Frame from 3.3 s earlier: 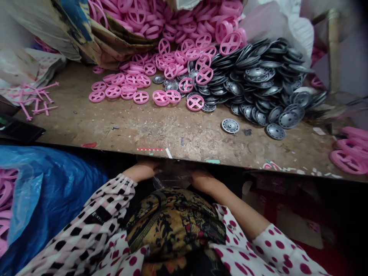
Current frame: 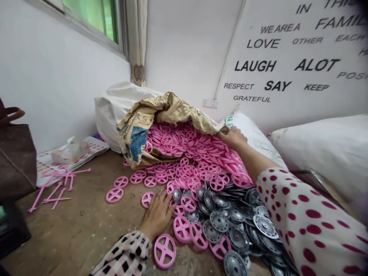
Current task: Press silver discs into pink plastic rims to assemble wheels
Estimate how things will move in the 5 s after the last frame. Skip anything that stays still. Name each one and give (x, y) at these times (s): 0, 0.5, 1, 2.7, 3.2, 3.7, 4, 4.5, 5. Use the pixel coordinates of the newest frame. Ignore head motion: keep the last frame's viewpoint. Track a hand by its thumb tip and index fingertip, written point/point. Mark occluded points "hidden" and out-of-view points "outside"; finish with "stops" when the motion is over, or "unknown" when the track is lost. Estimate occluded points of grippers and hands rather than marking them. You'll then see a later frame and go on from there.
bunch of pink plastic wheels: (187, 153) (187, 153) hidden (169, 155) (173, 159) (176, 164) (177, 169) (175, 175) (174, 185)
left hand: (175, 205)/(173, 194) (175, 205)/(174, 195) (173, 198)/(170, 189) (171, 202)/(170, 195) (166, 198)/(164, 187) (172, 205)/(168, 194) (168, 199)/(165, 194) (162, 193)/(157, 184) (165, 192)/(156, 180)

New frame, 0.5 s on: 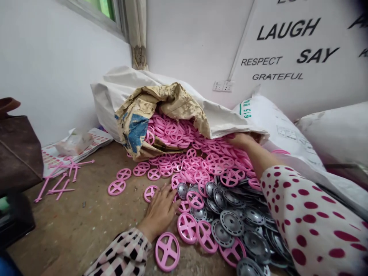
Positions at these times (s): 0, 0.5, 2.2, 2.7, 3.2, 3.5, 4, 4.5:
bunch of pink plastic wheels: (193, 153) hidden (173, 146) (177, 151) (181, 156) (182, 162) (180, 168) (178, 179)
left hand: (179, 201)/(178, 190) (176, 194)/(174, 184) (174, 198)/(173, 190) (169, 194)/(166, 181) (175, 202)/(171, 189) (171, 195)/(168, 189) (165, 188)/(159, 177) (168, 187)/(158, 173)

